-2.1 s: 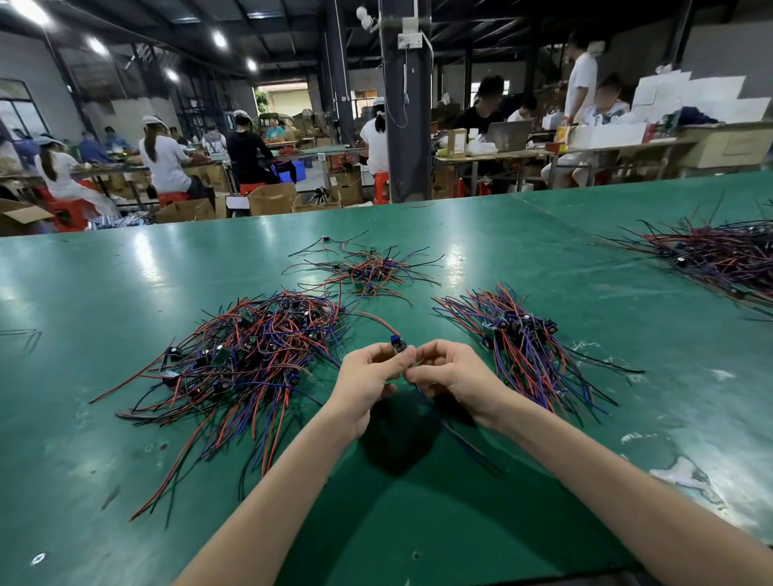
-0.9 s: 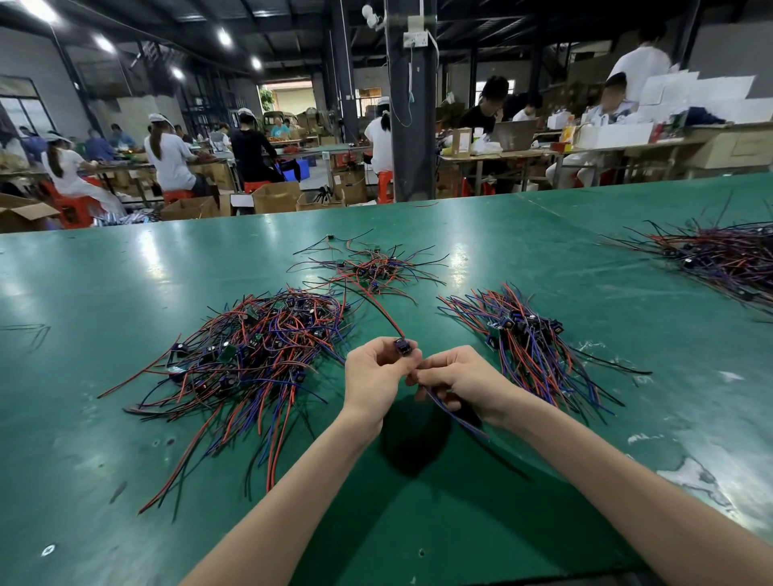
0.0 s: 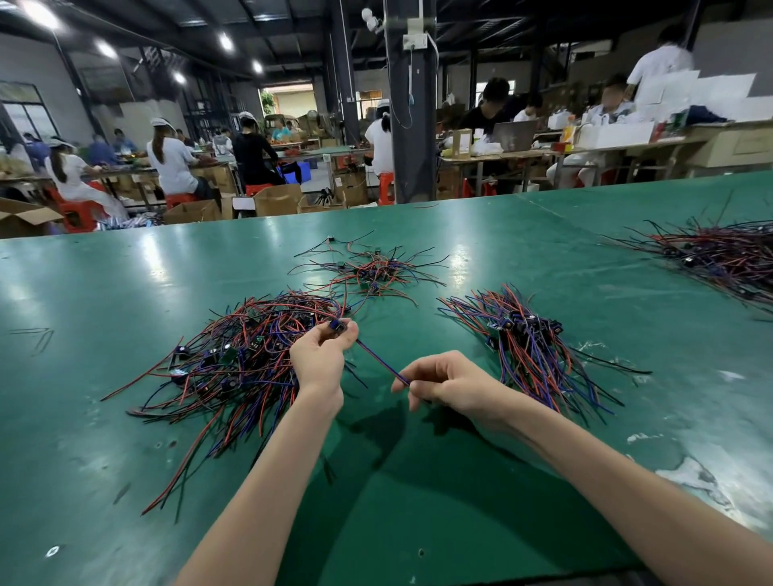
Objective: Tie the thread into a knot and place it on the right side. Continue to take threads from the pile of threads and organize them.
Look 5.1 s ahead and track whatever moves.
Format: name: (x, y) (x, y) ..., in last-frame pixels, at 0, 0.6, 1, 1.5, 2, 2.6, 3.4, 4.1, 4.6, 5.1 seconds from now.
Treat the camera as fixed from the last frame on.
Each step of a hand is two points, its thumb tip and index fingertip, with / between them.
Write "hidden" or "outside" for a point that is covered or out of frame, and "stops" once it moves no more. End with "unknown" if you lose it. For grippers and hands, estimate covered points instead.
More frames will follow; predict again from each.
small circuit module with red, blue and black wires: (337, 325) (332, 323) (331, 324) (373, 329) (392, 336) (362, 324) (337, 321) (399, 344) (346, 327) (399, 344)
left hand: (358, 325)/(351, 322) (354, 322)/(347, 321) (351, 321)/(345, 322) (395, 335)/(387, 336) (412, 342)/(408, 349) (383, 327)/(377, 327) (356, 322)/(352, 325) (418, 353)/(413, 351) (366, 326)/(359, 329) (419, 353)/(416, 353)
right hand: (408, 386)/(394, 388) (408, 381)/(386, 382) (414, 381)/(388, 384) (409, 362)/(388, 385) (409, 350)/(390, 385) (399, 376)/(397, 387) (397, 388)/(393, 402) (404, 379)/(411, 385) (397, 419)/(404, 420) (401, 376)/(409, 393)

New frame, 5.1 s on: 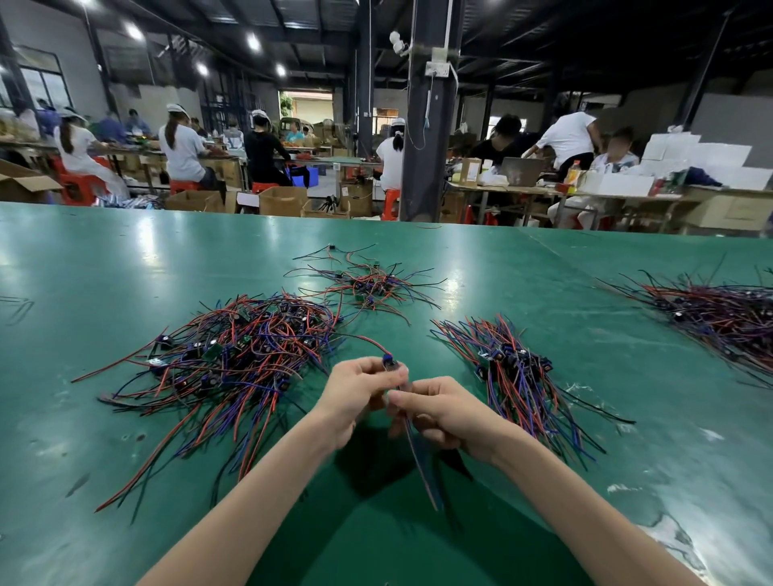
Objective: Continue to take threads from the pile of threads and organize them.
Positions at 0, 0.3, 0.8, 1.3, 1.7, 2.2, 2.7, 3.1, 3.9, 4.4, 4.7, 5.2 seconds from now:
small circuit module with red, blue and black wires: (389, 361) (423, 337) (496, 365) hidden hidden hidden hidden hidden hidden hidden hidden hidden
small circuit module with red, blue and black wires: hidden hidden hidden hidden hidden hidden (251, 291) (335, 316) (393, 377) (404, 375) (400, 371) (405, 386)
left hand: (407, 373)/(404, 372) (412, 369)/(413, 370) (403, 376)/(411, 379) (398, 370)/(405, 371) (285, 298)/(290, 294) (218, 329)/(215, 327) (260, 277)/(257, 273) (347, 306)/(345, 306) (399, 363)/(394, 365) (400, 368)/(412, 359) (396, 369)/(402, 365) (406, 381)/(417, 385)
right hand: (387, 394)/(392, 413) (421, 362)/(419, 377) (499, 373)/(506, 367) (462, 371)/(472, 353) (457, 377)/(473, 353) (438, 383)/(448, 351) (417, 381)/(416, 349) (418, 362)/(414, 355) (403, 380)/(404, 384) (411, 386)/(413, 388) (425, 377)/(413, 365) (415, 382)/(408, 372)

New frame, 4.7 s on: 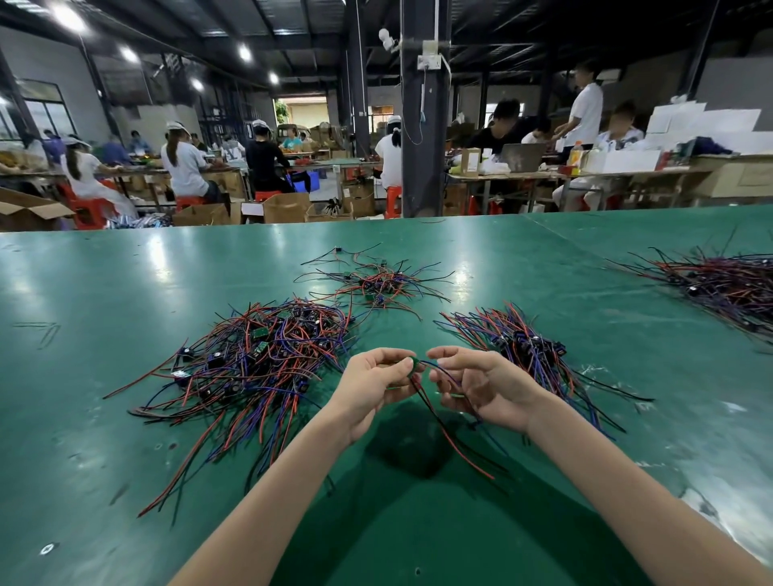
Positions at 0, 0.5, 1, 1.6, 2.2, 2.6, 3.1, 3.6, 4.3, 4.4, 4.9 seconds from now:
small circuit module with red, blue and black wires: (414, 365) (421, 379) (423, 373) (425, 375) (441, 388) (442, 390) (436, 402) (433, 402) (430, 408) stops
left hand: (411, 364)/(416, 359) (421, 375)/(433, 378) (423, 371)/(427, 367) (426, 374)/(429, 376) (440, 378)/(449, 385) (439, 377)/(433, 399) (423, 363)/(433, 368) (422, 359)/(421, 367) (383, 339)/(383, 361) (377, 336)/(376, 355) (351, 324)/(353, 337)
right hand: (439, 370)/(427, 358) (430, 375)/(423, 365) (431, 398)/(419, 362) (439, 381)/(427, 351) (432, 367)/(428, 368) (432, 367)/(429, 366) (420, 382)/(414, 384) (411, 381)/(409, 395) (403, 388)/(412, 410) (402, 389)/(412, 411) (403, 395)/(414, 416)

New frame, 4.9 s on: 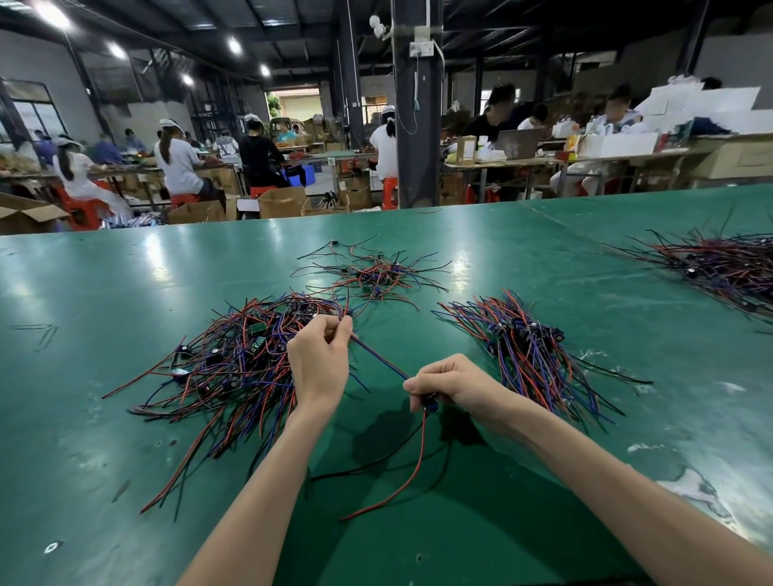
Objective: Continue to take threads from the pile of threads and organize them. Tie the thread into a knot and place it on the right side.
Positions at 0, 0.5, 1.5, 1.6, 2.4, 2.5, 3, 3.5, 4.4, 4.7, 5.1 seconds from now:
small circuit module with red, blue and black wires: (429, 402) (429, 409) (424, 399) (425, 399) (423, 407) (424, 410) (430, 424) (433, 440) (433, 414) (429, 388) (447, 360)
left hand: (348, 316)/(350, 329) (347, 322)/(354, 331) (418, 355)/(422, 362) (414, 352)/(417, 362) (351, 318)/(362, 326) (350, 318)/(363, 325) (365, 321)/(375, 329) (379, 326)/(390, 336) (355, 316)/(366, 324) (365, 313)/(394, 337) (437, 376)/(447, 384)
right hand: (402, 385)/(413, 406) (401, 391)/(413, 413) (405, 377)/(408, 397) (406, 379)/(408, 398) (400, 388)/(407, 409) (399, 393)/(408, 415) (397, 412)/(413, 432) (395, 427)/(413, 448) (403, 400)/(418, 420) (408, 364)/(412, 391) (438, 333)/(432, 352)

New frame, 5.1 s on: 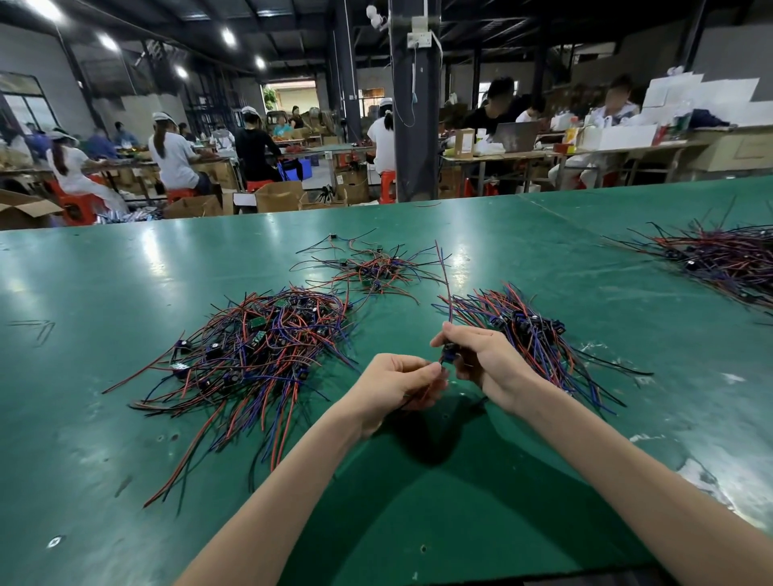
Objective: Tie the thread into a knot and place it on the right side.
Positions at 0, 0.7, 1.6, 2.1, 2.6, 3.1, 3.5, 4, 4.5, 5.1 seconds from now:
small circuit module with red, blue and black wires: (449, 353) (437, 338) (440, 330) (467, 313) (484, 308) (468, 313) (437, 342) (417, 339) (409, 336) (402, 339)
left hand: (439, 369)/(449, 377) (433, 354)/(450, 364) (441, 365)/(460, 371) (451, 373)/(467, 380) (464, 368)/(471, 393) (447, 340)/(468, 367) (435, 336)/(446, 350) (411, 332)/(422, 339) (421, 347)/(421, 342) (417, 350)/(421, 355)
right hand: (440, 327)/(434, 345) (419, 351)/(422, 366) (421, 340)/(422, 365) (452, 315)/(444, 332) (472, 306)/(458, 323) (456, 311)/(451, 329) (425, 352)/(425, 382) (412, 359)/(415, 371) (418, 361)/(419, 367) (414, 365)/(421, 379)

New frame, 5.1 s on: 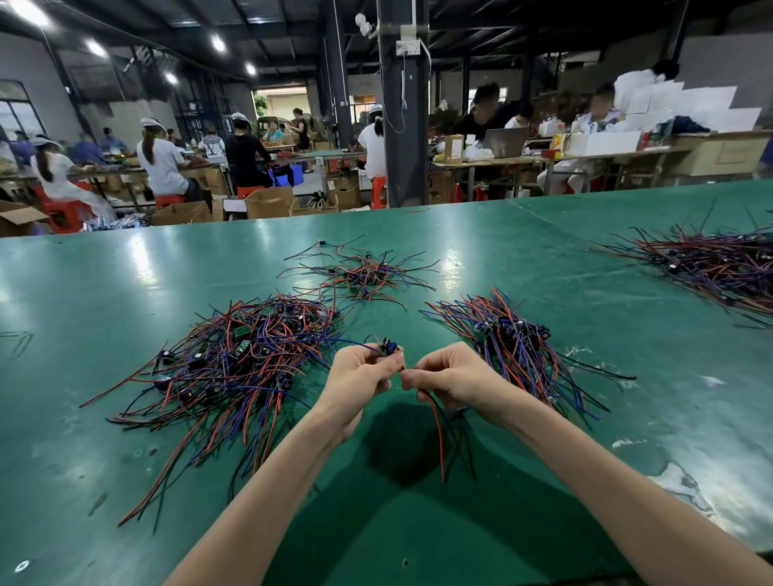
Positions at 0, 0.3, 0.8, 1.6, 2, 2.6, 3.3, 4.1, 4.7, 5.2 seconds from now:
small circuit module with red, blue and black wires: (386, 347) (377, 342) (354, 333) (324, 327) (321, 327) (329, 328) (379, 344) (330, 324) (405, 362) (407, 362)
left hand: (402, 358)/(405, 363) (390, 351)/(393, 353) (365, 339)/(365, 345) (334, 329)/(334, 335) (332, 328)/(332, 333) (343, 332)/(344, 335) (392, 351)/(393, 345) (343, 327)/(343, 329) (419, 373)/(422, 368) (400, 351)/(408, 362)
right hand: (399, 374)/(406, 388) (395, 378)/(399, 391) (392, 386)/(392, 394) (392, 390)/(382, 395) (393, 393)/(385, 402) (385, 388)/(384, 408) (393, 386)/(390, 391) (396, 405)/(399, 428) (402, 349)/(405, 364) (405, 354)/(399, 350)

